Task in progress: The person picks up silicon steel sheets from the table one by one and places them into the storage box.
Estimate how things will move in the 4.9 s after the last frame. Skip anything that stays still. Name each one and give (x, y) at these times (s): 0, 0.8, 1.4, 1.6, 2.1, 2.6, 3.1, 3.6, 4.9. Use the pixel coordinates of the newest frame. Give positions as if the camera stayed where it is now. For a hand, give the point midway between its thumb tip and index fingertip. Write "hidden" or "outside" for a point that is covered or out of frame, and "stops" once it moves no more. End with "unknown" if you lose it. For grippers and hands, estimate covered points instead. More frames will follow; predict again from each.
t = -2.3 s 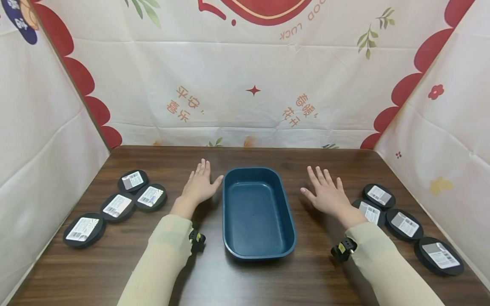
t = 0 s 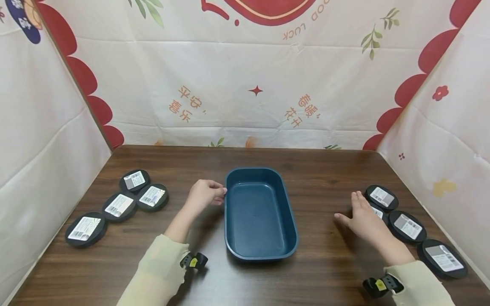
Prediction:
round black steel sheet with white label: (374, 213) (374, 213) (365, 211) (364, 210) (363, 210) (361, 211) (356, 211) (345, 204) (325, 198)
right hand: (352, 203) (379, 216) (376, 215) (374, 214) (374, 213) (372, 213) (366, 213) (354, 206) (333, 198)

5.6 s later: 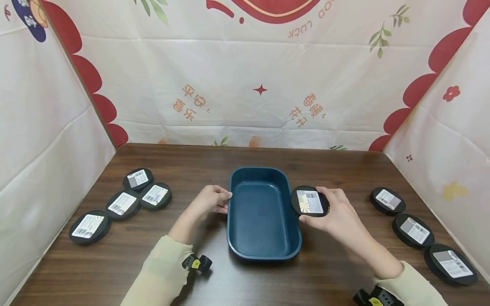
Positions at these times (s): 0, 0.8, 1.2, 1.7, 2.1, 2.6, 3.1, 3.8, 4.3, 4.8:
round black steel sheet with white label: (309, 202) (280, 216) (272, 222) (262, 230) stops
right hand: (316, 202) (288, 216) (280, 223) (271, 231) (270, 233) (267, 233) (267, 234) (267, 235) (267, 234) (267, 224)

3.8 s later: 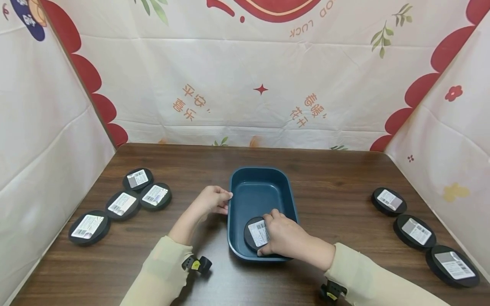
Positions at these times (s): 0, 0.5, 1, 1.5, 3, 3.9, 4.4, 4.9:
right hand: (268, 235) (268, 235) (268, 225) (278, 216) unknown

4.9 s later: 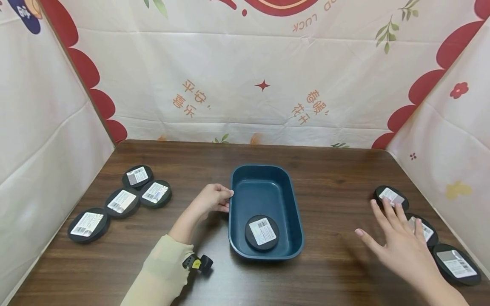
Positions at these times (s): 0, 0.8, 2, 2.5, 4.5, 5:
right hand: (373, 214) (395, 223) (428, 236) (443, 243) unknown

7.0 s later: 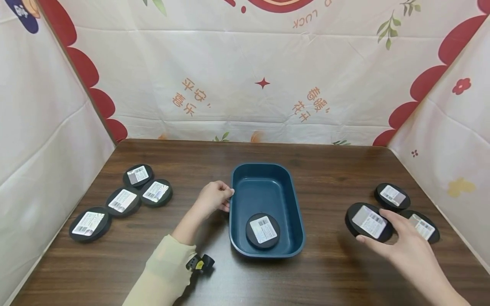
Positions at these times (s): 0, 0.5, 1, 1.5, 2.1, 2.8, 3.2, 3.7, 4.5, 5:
round black steel sheet with white label: (369, 223) (328, 214) (301, 214) (285, 216) (272, 220) (264, 226) stops
right hand: (379, 223) (336, 215) (310, 215) (293, 217) (280, 221) (273, 228) stops

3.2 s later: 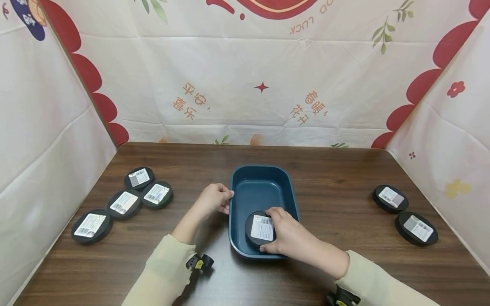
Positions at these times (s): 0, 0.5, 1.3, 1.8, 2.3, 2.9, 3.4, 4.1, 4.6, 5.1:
right hand: (270, 230) (270, 231) (271, 231) (269, 228) (272, 221) (284, 217) (296, 216) (313, 212) (323, 213) (335, 214)

